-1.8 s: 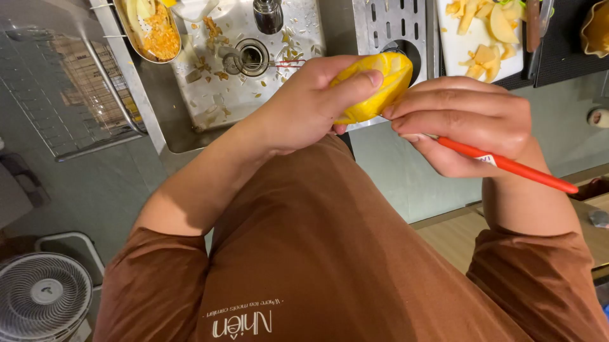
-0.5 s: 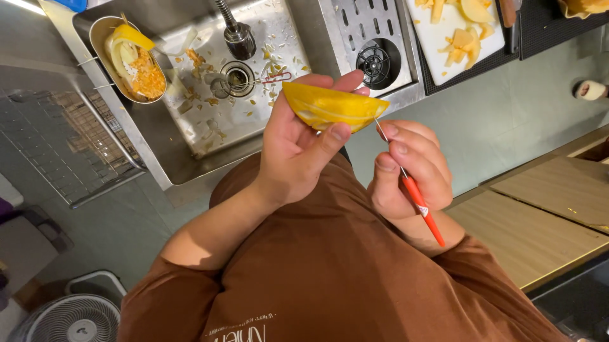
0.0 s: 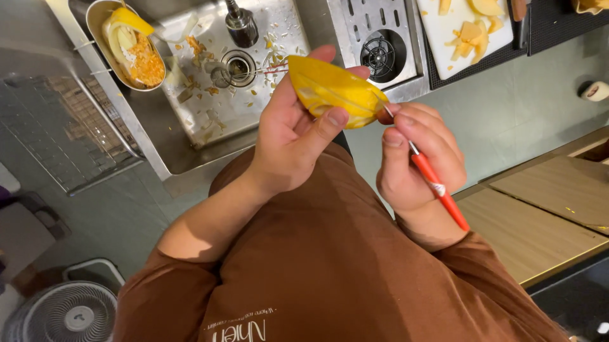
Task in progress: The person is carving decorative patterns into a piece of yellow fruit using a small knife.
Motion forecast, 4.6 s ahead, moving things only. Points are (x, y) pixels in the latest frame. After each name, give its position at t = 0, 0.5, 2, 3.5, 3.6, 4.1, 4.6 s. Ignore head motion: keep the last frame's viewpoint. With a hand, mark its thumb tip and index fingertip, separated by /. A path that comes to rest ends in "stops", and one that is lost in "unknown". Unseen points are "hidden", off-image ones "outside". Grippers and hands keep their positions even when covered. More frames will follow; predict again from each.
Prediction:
yellow melon wedge: (336, 91) (327, 83) (332, 106) (337, 98) stops
red-handled carving knife: (425, 168) (442, 145) (385, 178) (383, 164) (384, 165) (387, 165) (389, 168)
left hand: (342, 119)/(331, 54) (330, 108)/(306, 31) (343, 134)/(306, 104) (345, 120)/(314, 95) (345, 118)/(315, 94) stops
right hand: (388, 126)/(395, 120) (388, 116)/(398, 106) (361, 138)/(368, 134) (361, 121)/(364, 118) (362, 122)/(366, 119) (365, 118)/(368, 119) (367, 120)/(368, 122)

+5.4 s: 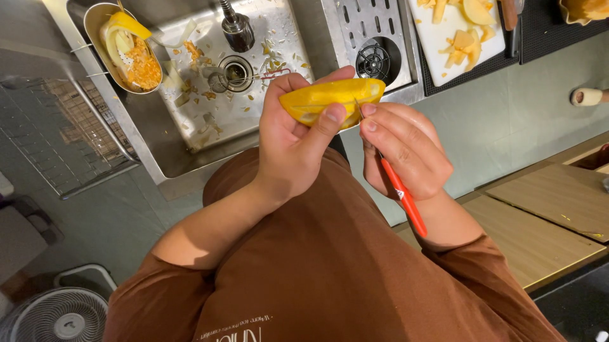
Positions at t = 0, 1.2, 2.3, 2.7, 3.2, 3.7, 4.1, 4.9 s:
yellow melon wedge: (332, 101) (329, 108) (330, 109) (334, 112) (331, 113) (325, 109) stops
red-handled carving knife: (389, 170) (397, 176) (434, 182) (436, 166) (430, 171) (418, 168) (398, 182) (395, 180)
left hand: (337, 115)/(314, 93) (337, 122)/(310, 97) (333, 122)/(313, 92) (336, 127)/(316, 93) (336, 130)/(312, 99) (332, 124)/(307, 98) (329, 119)/(309, 94) (329, 120)/(307, 92)
right hand: (364, 121)/(365, 123) (365, 127)/(363, 123) (384, 138)/(387, 140) (394, 137)/(397, 126) (385, 135)/(391, 129) (374, 125)/(376, 123) (372, 138)/(372, 141) (368, 136)/(368, 136)

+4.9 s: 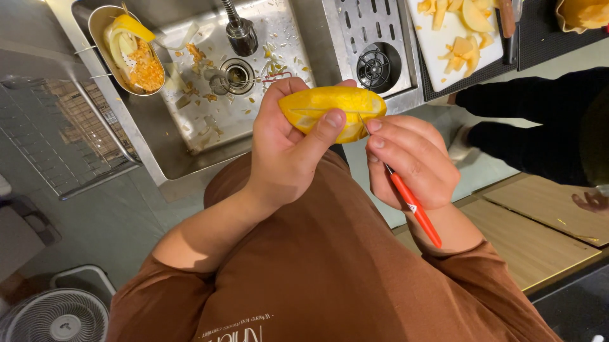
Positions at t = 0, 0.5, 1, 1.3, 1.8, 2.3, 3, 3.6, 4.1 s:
yellow melon wedge: (332, 110) (330, 110) (331, 111) (333, 110) (334, 113) (339, 120) (334, 121) (353, 103) (376, 95)
red-handled carving knife: (399, 183) (396, 181) (402, 179) (402, 178) (401, 185) (446, 168) (458, 153) (480, 96) (480, 46)
left hand: (334, 123)/(312, 95) (334, 122)/(310, 99) (337, 121)/(317, 98) (336, 121)/(317, 93) (335, 124)/(313, 92) (344, 136)/(322, 92) (340, 138)/(318, 87) (359, 115)/(336, 57) (386, 105)/(361, 69)
right hand: (372, 140)/(373, 140) (369, 135)/(369, 136) (367, 134)/(367, 126) (368, 132)/(367, 126) (373, 151)/(368, 137) (387, 136)/(392, 129) (389, 132)/(395, 129) (420, 102)/(416, 94) (442, 72)/(433, 67)

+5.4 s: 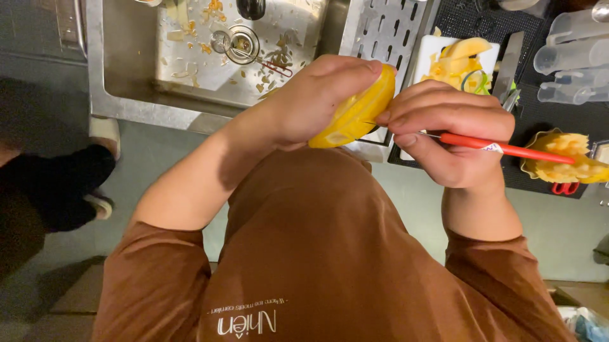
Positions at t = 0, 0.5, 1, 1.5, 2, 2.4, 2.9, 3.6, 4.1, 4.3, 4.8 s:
yellow melon wedge: (357, 109) (355, 106) (355, 111) (355, 110) (357, 111) (356, 109) (356, 108) (356, 107) (359, 108) (353, 98) (342, 100)
red-handled carving knife: (469, 143) (469, 149) (467, 149) (463, 154) (473, 154) (469, 162) (476, 147) (472, 139) (468, 113) (463, 106) (420, 178)
left hand: (372, 71)/(392, 94) (364, 66)/(390, 72) (366, 81)/(390, 81) (369, 77)/(392, 79) (372, 77)/(398, 79) (371, 75)/(398, 71) (374, 80)/(394, 70) (378, 102)/(389, 75) (378, 103)/(394, 74) (374, 84)/(392, 58) (360, 76)/(378, 63)
right hand: (394, 137)/(396, 130) (391, 143)/(395, 136) (389, 140)/(395, 133) (387, 134)/(392, 131) (397, 137)/(400, 133) (392, 135)/(392, 135) (394, 137)/(396, 135) (391, 137)/(390, 134) (393, 132)/(392, 127) (407, 120)/(404, 111) (368, 149)/(366, 146)

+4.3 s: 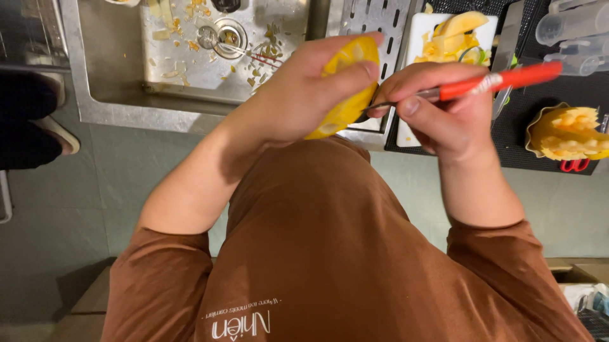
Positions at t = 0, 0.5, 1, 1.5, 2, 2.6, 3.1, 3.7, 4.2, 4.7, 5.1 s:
yellow melon wedge: (345, 89) (335, 91) (338, 95) (343, 102) (344, 113) (346, 110) (346, 112) (338, 106) (374, 60) (401, 98) (393, 104)
red-handled carving knife: (461, 89) (420, 168) (435, 165) (443, 170) (456, 169) (463, 161) (466, 158) (494, 117) (465, 147) (448, 192) (446, 188)
left hand: (366, 73)/(384, 44) (351, 66)/(370, 51) (356, 72)/(372, 60) (363, 87)/(380, 76) (372, 101)/(375, 115) (369, 92)/(379, 105) (366, 93)/(380, 106) (352, 89)/(378, 74) (364, 48)/(352, 20) (394, 127)/(359, 88) (386, 133)/(394, 86)
right hand: (404, 108)/(400, 99) (365, 140)/(363, 138) (372, 138)/(370, 140) (381, 154)/(369, 146) (391, 154)/(375, 153) (389, 139)/(382, 142) (389, 140)/(382, 143) (400, 126)/(409, 127) (432, 102)/(438, 95) (416, 142)/(427, 145) (410, 138)/(422, 143)

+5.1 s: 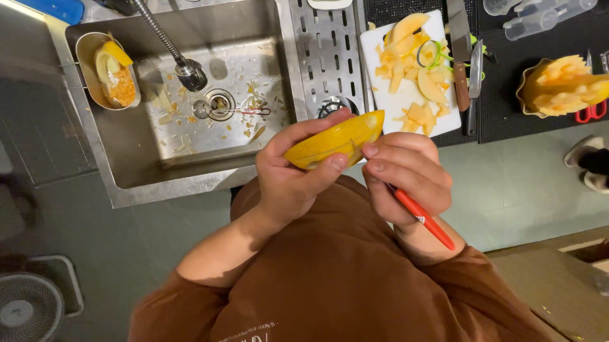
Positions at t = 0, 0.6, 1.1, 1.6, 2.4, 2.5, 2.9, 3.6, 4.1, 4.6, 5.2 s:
yellow melon wedge: (336, 141) (322, 144) (319, 145) (314, 144) (314, 157) (314, 156) (307, 154) (290, 153) (280, 156) (305, 146) (351, 132)
red-handled carving knife: (406, 200) (400, 197) (382, 201) (400, 192) (427, 122) (423, 114) (420, 123) (408, 158) (386, 187) (423, 143) (451, 89)
left hand: (340, 166)/(331, 126) (332, 157)/(318, 131) (323, 153)/(317, 127) (326, 147)/(310, 124) (335, 172)/(314, 142) (334, 172)/(315, 142) (326, 166)/(308, 135) (307, 168)/(292, 131) (292, 174)/(285, 138) (318, 165)/(314, 133) (372, 152)/(358, 116)
right hand: (364, 163)/(371, 166) (359, 157)/(359, 159) (352, 174)/(347, 166) (364, 160)/(364, 161) (378, 138)/(376, 138) (379, 134)/(373, 130) (380, 138)/(376, 128) (344, 153)/(349, 147) (330, 165)/(333, 163) (367, 149)/(366, 141) (412, 111)/(405, 104)

